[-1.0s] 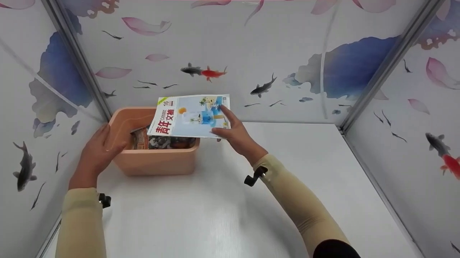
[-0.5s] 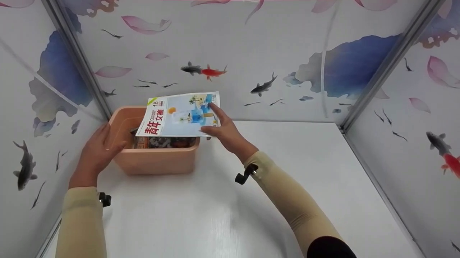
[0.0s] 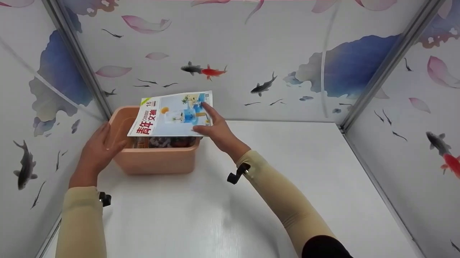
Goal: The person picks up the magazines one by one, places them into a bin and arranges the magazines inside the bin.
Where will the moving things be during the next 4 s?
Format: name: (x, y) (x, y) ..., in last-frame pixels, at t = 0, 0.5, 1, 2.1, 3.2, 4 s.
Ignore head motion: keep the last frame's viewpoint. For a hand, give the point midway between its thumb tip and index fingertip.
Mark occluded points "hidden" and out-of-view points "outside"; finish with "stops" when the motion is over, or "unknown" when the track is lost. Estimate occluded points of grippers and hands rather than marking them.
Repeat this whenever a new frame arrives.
blue and white magazine with red title: (172, 115) (167, 117) (162, 120) (156, 125) (156, 128) (157, 133)
right hand: (202, 116) (196, 117) (190, 119) (182, 120) (178, 123) (176, 123)

